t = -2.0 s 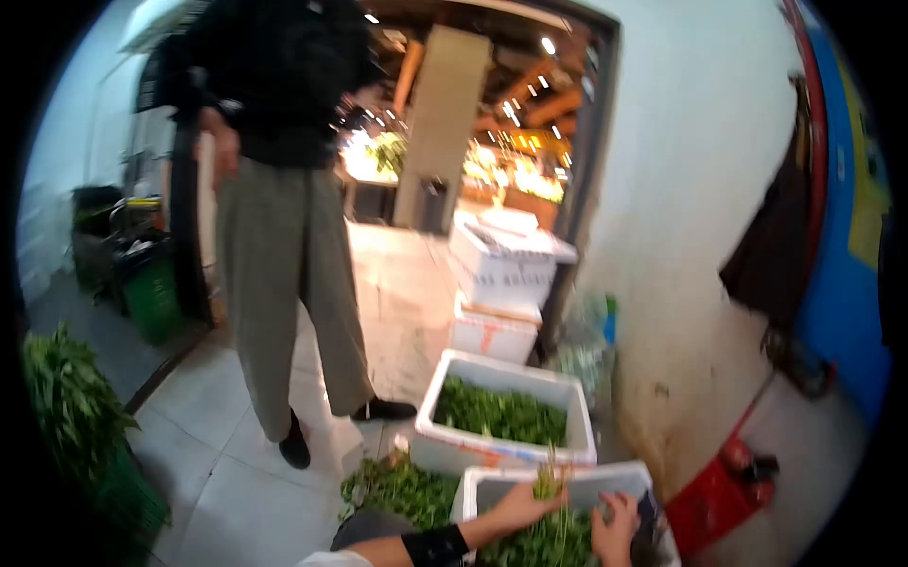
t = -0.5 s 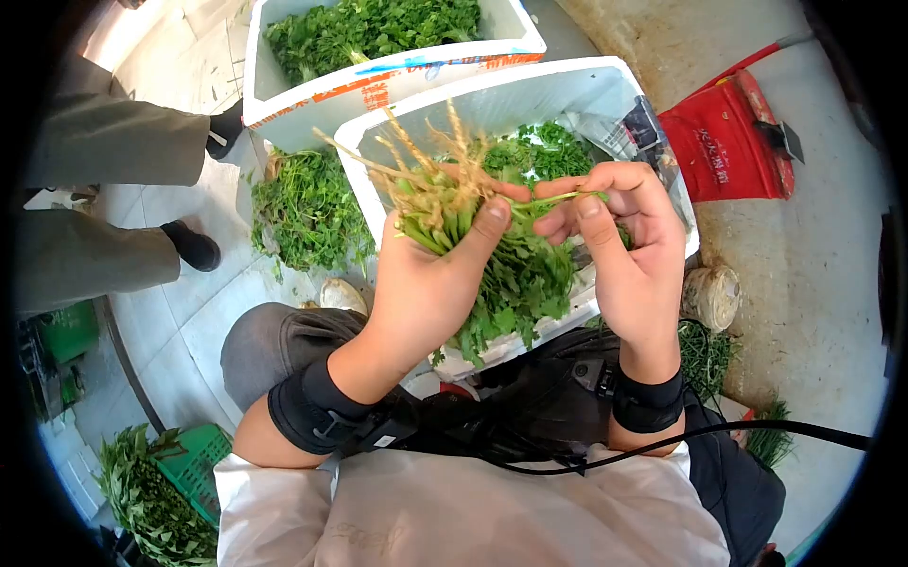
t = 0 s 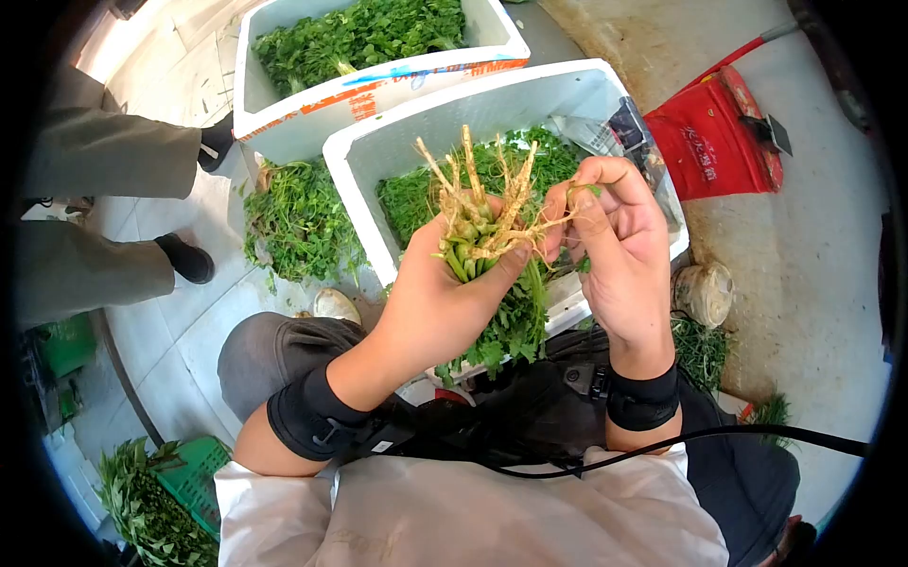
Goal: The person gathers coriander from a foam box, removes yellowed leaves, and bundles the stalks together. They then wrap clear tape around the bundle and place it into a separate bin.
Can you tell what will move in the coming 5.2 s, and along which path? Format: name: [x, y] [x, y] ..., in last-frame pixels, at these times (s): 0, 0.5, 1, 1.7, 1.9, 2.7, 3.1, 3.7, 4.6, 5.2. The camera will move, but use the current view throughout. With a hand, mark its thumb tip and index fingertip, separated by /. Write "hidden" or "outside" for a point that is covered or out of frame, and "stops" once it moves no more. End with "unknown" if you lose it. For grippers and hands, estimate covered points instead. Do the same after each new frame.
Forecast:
bunch of coriander with roots: [490, 258] [500, 259] [504, 308] [466, 256] [468, 256] [489, 267] [494, 270] [493, 274] [482, 273] [475, 259]
left hand: [524, 245]/[520, 220] [537, 264]/[543, 221] [536, 327]/[543, 290] [502, 215]/[503, 192] [503, 223]/[501, 197] [530, 243]/[533, 224] [539, 250]/[540, 227] [536, 258]/[531, 238] [486, 193]/[512, 182] [465, 170]/[481, 167]
right hand: [580, 185]/[572, 179] [600, 183]/[591, 168] [703, 155]/[701, 136] [518, 245]/[515, 217] [520, 242]/[522, 218] [541, 230]/[539, 210] [546, 227]/[545, 215] [677, 161]/[665, 144] [530, 246]/[512, 224] [549, 254]/[540, 222]

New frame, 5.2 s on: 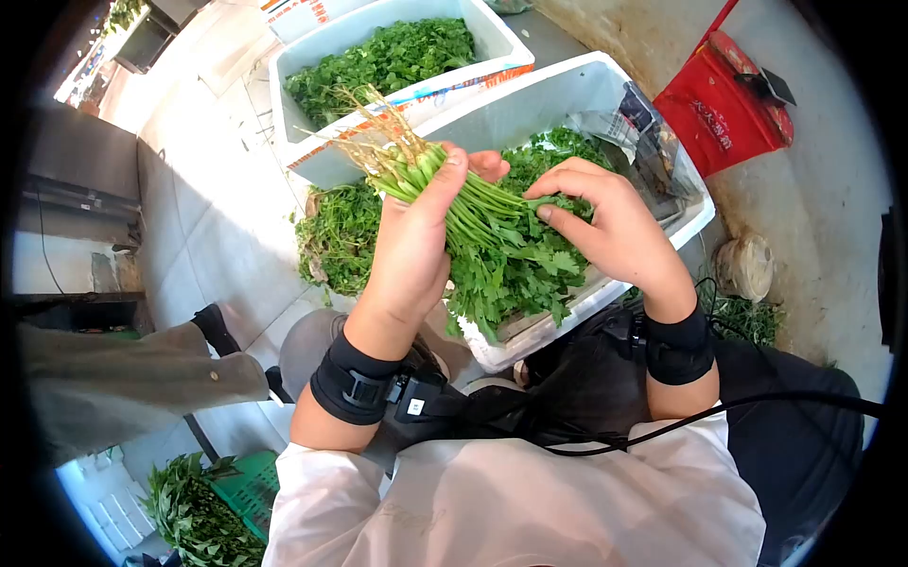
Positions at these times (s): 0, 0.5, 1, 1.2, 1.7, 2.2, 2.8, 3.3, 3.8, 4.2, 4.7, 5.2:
bunch of coriander with roots: [475, 215] [381, 183] [361, 206] [368, 207] [374, 206] [385, 215] [406, 243] [451, 245] [451, 235] [446, 227] [446, 246] [445, 236]
single coriander stalk: hidden hidden hidden hidden [484, 248] [517, 255] [507, 197] [488, 221] [488, 198] [492, 202] hidden hidden
left hand: [455, 146]/[470, 145] [390, 130]/[369, 142] [393, 175]/[373, 178] [401, 186]/[382, 184] [404, 195]/[392, 190] [411, 197]/[399, 177] [425, 205]/[422, 203] [496, 215]/[494, 196] [460, 187]/[454, 168] [458, 182]/[455, 173] [465, 197]/[462, 196] [467, 195]/[461, 195]
right hand: [545, 213]/[534, 187] [571, 127]/[558, 116] [494, 221]/[492, 215] [487, 240]/[482, 231] [475, 237]/[484, 231] [510, 235]/[513, 235] [517, 143]/[515, 143] [491, 185]/[485, 183] [516, 219]/[503, 177] [516, 218]/[504, 179] [523, 223]/[510, 211] [507, 227]/[509, 210]

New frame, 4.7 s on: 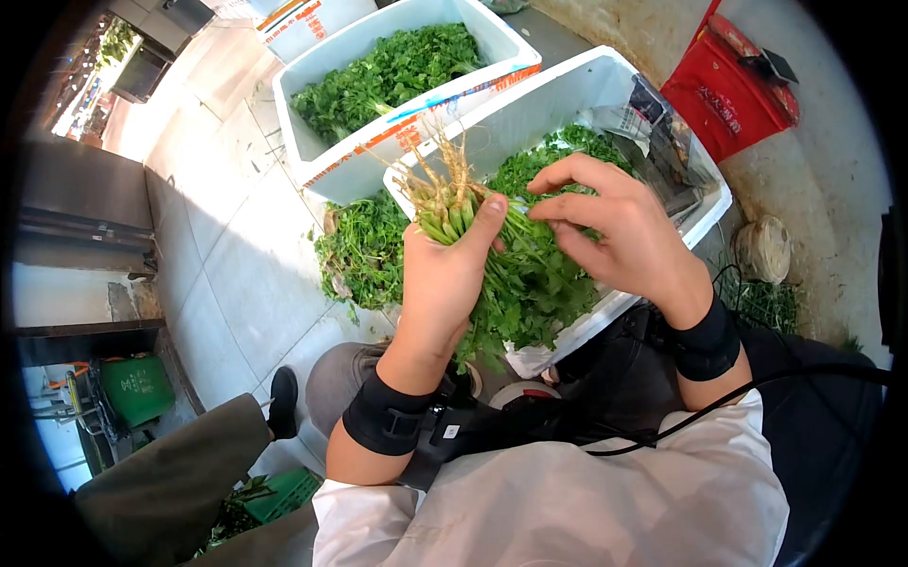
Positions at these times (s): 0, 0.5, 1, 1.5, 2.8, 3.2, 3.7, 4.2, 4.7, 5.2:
bunch of coriander with roots: [485, 248] [485, 238] [494, 238] [498, 234] [492, 252] [493, 250] [495, 247] [504, 253] [498, 256] [536, 279]
left hand: [502, 197]/[497, 196] [504, 195]/[497, 195] [517, 202]/[506, 195] [525, 200]/[518, 195] [517, 220]/[516, 204] [515, 218]/[519, 200] [514, 212]/[511, 197] [518, 219]/[517, 205] [513, 215]/[515, 206] [562, 257]/[559, 242]
right hand: [562, 219]/[549, 208] [546, 225]/[547, 207] [553, 220]/[555, 206] [565, 210]/[574, 197] [558, 225]/[530, 195] [559, 223]/[539, 182] [561, 222]/[549, 209] [564, 219]/[549, 205] [560, 242]/[542, 217] [590, 166]/[589, 149]

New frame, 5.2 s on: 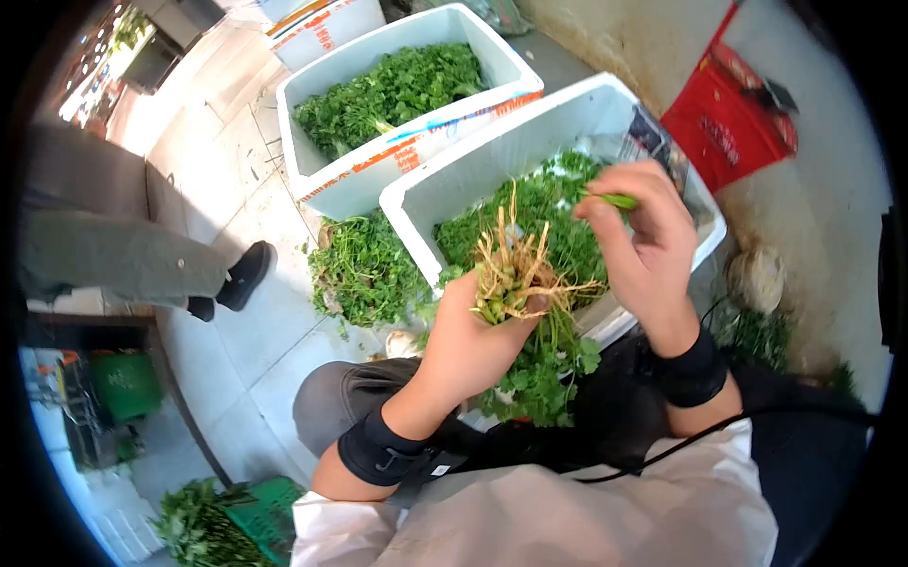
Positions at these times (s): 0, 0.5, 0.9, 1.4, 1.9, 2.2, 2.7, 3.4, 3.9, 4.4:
bunch of coriander with roots: [519, 309] [438, 272] [450, 280] [460, 273] [479, 278] [473, 280] [457, 275] [450, 267] [461, 274] [471, 279]
left hand: [546, 287]/[544, 273] [434, 226]/[431, 211] [453, 233]/[450, 213] [470, 233]/[461, 222] [489, 234]/[479, 214] [496, 238]/[482, 218] [464, 238]/[456, 223] [420, 212]/[420, 213] [457, 224]/[446, 220] [490, 239]/[477, 220]
right hand: [576, 198]/[576, 181] [519, 262]/[501, 226] [529, 255]/[511, 237] [537, 244]/[536, 230] [534, 242]/[524, 216] [512, 259]/[502, 233] [510, 285]/[509, 230] [547, 238]/[534, 212] [537, 249]/[535, 235] [517, 280]/[512, 232]

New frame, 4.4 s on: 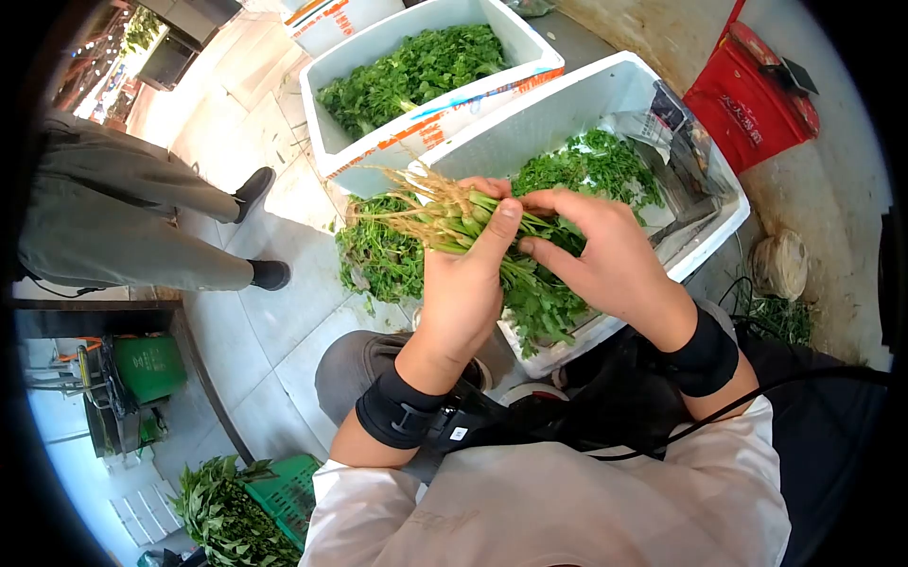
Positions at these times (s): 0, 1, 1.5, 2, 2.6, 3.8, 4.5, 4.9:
bunch of coriander with roots: [490, 241] [489, 238] [404, 222] [413, 215] [415, 212] [403, 219] stops
left hand: [509, 202]/[497, 185] [527, 210]/[529, 179] [435, 197]/[415, 173] [435, 210]/[418, 189] [435, 212]/[416, 187] [429, 223]/[412, 186] [433, 213]/[406, 191] [432, 208]/[407, 187]
right hand: [534, 246]/[530, 200] [513, 267]/[505, 215] [592, 156]/[586, 162] [545, 239]/[536, 226] [516, 252]/[522, 248] [499, 232]/[502, 220] [527, 198]/[527, 187] [526, 181]/[527, 164]

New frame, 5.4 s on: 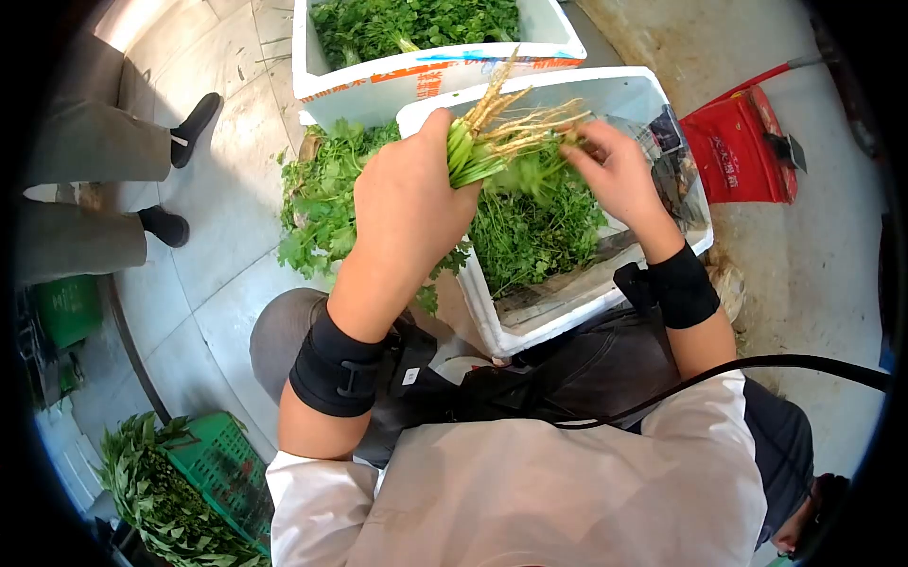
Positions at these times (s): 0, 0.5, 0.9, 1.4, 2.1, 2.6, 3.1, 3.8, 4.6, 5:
bunch of coriander with roots: [433, 170] [497, 221] [519, 215] [519, 210] [515, 204] [522, 209] [496, 204] [528, 223] [533, 219] [533, 238]
single coriander stalk: [546, 163] [580, 228] [590, 226] [570, 215] hidden hidden hidden hidden hidden hidden
left hand: [471, 170]/[449, 136] [540, 187]/[535, 169] [556, 190]/[543, 169] [560, 188]/[546, 168] [552, 202]/[538, 168] [560, 213]/[553, 179] [529, 217]/[519, 187] [550, 207]/[554, 177] [561, 195]/[554, 175] [566, 214]/[562, 191]
right hand: [579, 130]/[578, 108] [574, 184]/[569, 165] [582, 190]/[567, 176] [573, 196]/[567, 176] [581, 197]/[577, 180] [571, 204]/[567, 188] [583, 199]/[579, 183] [638, 145]/[639, 126] [595, 187]/[591, 182] [620, 164]/[614, 156]

